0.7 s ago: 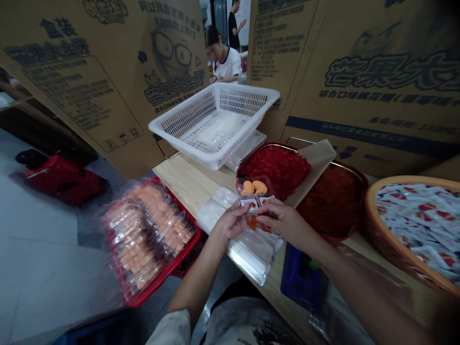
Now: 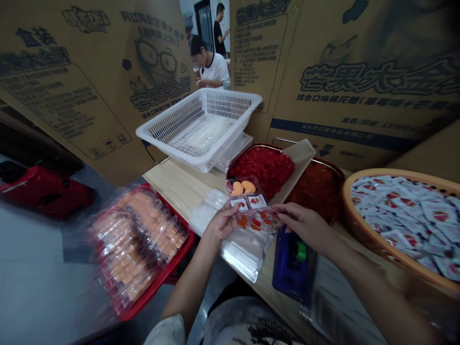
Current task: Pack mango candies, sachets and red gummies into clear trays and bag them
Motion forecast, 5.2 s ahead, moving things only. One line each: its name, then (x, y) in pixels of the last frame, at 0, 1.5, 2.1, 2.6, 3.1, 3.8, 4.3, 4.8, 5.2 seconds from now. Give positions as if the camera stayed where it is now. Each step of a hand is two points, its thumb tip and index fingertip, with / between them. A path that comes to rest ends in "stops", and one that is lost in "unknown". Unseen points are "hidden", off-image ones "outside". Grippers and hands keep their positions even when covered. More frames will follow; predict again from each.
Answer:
clear compartment tray: (252, 206) (255, 208) (253, 217) (261, 212) (339, 219) (364, 243) (378, 238) (380, 212) (382, 192)
clear plastic tray lid: (349, 302) (373, 307) (255, 217) (263, 214) (346, 224) (378, 252) (397, 248) (407, 221) (415, 197)
clear plastic bag: (236, 241) (236, 241) (236, 241) (236, 241) (236, 241) (241, 237) (272, 250) (317, 250) (366, 248)
orange-red gummy: (242, 221) (246, 224) (246, 226) (245, 227) (308, 224) (327, 241) (335, 236) (339, 205) (342, 179)
left hand: (240, 205)/(243, 196) (241, 203)/(248, 198) (243, 208)/(246, 201) (248, 203)/(251, 194) (238, 213)/(243, 209) (237, 216)/(240, 215) (256, 217)/(259, 201) (279, 208)/(271, 219) (285, 222)/(269, 220)
right hand: (277, 214)/(267, 210) (376, 234)/(368, 259) (230, 175)/(236, 178) (262, 192)/(259, 191) (353, 214)/(346, 199) (380, 236)/(376, 217) (399, 236)/(395, 219) unknown

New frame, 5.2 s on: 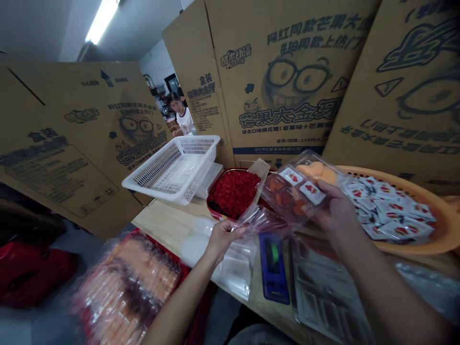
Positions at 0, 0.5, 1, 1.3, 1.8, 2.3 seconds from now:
clear compartment tray: (299, 189) (286, 187) (281, 195) (276, 199) (265, 202) (264, 214)
clear plastic tray lid: (299, 189) (286, 187) (281, 195) (276, 199) (265, 202) (264, 214)
clear plastic bag: (257, 225) (260, 221) (256, 216) (257, 224) (244, 235) (243, 260)
orange-red gummy: (276, 186) (261, 189) (259, 200) (256, 207) hidden hidden
left hand: (247, 228)/(240, 231) (240, 228)/(238, 235) (237, 225)/(234, 232) (244, 230)/(244, 232) (242, 219)/(245, 219) (240, 222)/(245, 217)
right hand: (314, 184)/(311, 174) (298, 183)/(294, 172) (291, 187)/(286, 180) (284, 188)/(277, 183) (269, 188)/(259, 186) (279, 183)/(279, 176)

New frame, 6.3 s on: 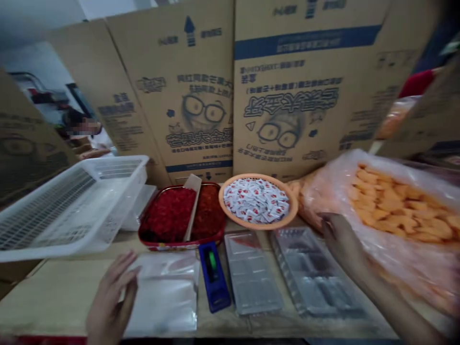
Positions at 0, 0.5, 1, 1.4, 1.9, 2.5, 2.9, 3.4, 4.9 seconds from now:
clear compartment tray: (310, 270) (310, 270) (320, 278) (319, 277) (314, 259) (317, 253) (316, 251) (315, 256) (269, 261)
orange mango candy: hidden hidden hidden hidden hidden hidden (333, 221) (312, 227) (257, 231)
left hand: (138, 281)/(142, 272) (332, 334)/(340, 308) (331, 336)/(343, 310) (331, 337)/(344, 312) (340, 283)/(302, 243) (332, 263)/(306, 241) (334, 261)/(306, 233) (325, 260)/(298, 231) (259, 264)/(256, 238)
right hand: (319, 221)/(312, 217) (298, 228)/(293, 231) (299, 228)/(293, 233) (305, 230)/(295, 231) (334, 227)/(322, 219) (400, 200)/(392, 205) (343, 209)/(336, 204) (333, 200)/(327, 201) (273, 220)/(268, 223)

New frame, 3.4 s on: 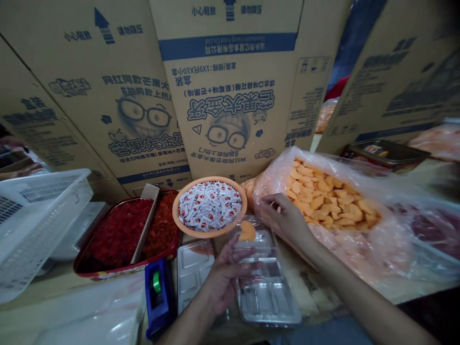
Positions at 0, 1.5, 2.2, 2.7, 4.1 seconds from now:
clear compartment tray: (256, 257) (210, 272) (188, 254) (180, 247) (181, 246)
orange mango candy: (247, 231) (191, 244) (171, 235) (161, 230) (158, 231)
orange mango candy: hidden (206, 242) (182, 231) (171, 225) (169, 226)
left hand: (250, 266)/(239, 235) (186, 283)/(191, 252) (170, 268)/(171, 244) (161, 262)/(162, 237) (162, 266)/(159, 237)
right hand: (265, 201)/(262, 202) (205, 231)/(203, 234) (217, 203)/(216, 205) (206, 202)/(204, 203) (211, 200)/(212, 203)

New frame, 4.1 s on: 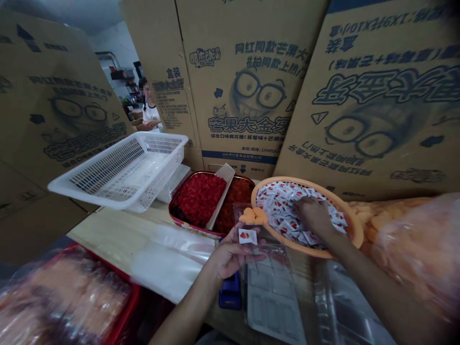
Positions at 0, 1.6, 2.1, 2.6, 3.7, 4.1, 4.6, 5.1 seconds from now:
clear compartment tray: (259, 240) (258, 238) (257, 236) (214, 233) (182, 229) stops
orange mango candy: (248, 217) (247, 215) (241, 214) (201, 214) (169, 216) (173, 216) stops
orange mango candy: (260, 217) (259, 215) (254, 212) (213, 211) (179, 212) (183, 212) stops
white and red sachet: (248, 236) (247, 234) (244, 233) (202, 234) (171, 233) (174, 233) stops
white and red sachet: hidden (273, 227) (265, 230) (222, 227) (187, 223) stops
orange-red gummy: hidden hidden hidden hidden hidden hidden (201, 231) (188, 243)
left hand: (250, 254)/(246, 222) (250, 251)/(245, 218) (247, 250)/(240, 216) (203, 249)/(200, 218) (172, 243)/(170, 222) (175, 244)/(172, 221) (177, 243)/(176, 220) (178, 242)/(177, 221)
right hand: (299, 206)/(297, 210) (283, 217)/(287, 225) (275, 227)/(277, 228) (251, 212)/(250, 212) (220, 192)/(216, 191) (229, 213)/(228, 212) (202, 233)/(201, 235) (193, 240)/(186, 235)

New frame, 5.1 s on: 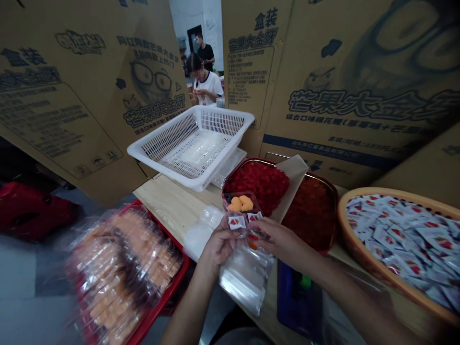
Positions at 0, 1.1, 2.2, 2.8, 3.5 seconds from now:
orange-red gummy: (252, 241) (255, 241) (254, 241) (254, 241) (242, 239)
left hand: (240, 236)/(237, 211) (242, 232)/(239, 208) (242, 232)/(238, 207) (242, 232)/(238, 207) (241, 227)/(237, 206)
right hand: (258, 239)/(249, 231) (303, 219)/(302, 220) (303, 236)/(299, 230) (298, 226)/(294, 221) (255, 243)/(243, 235)

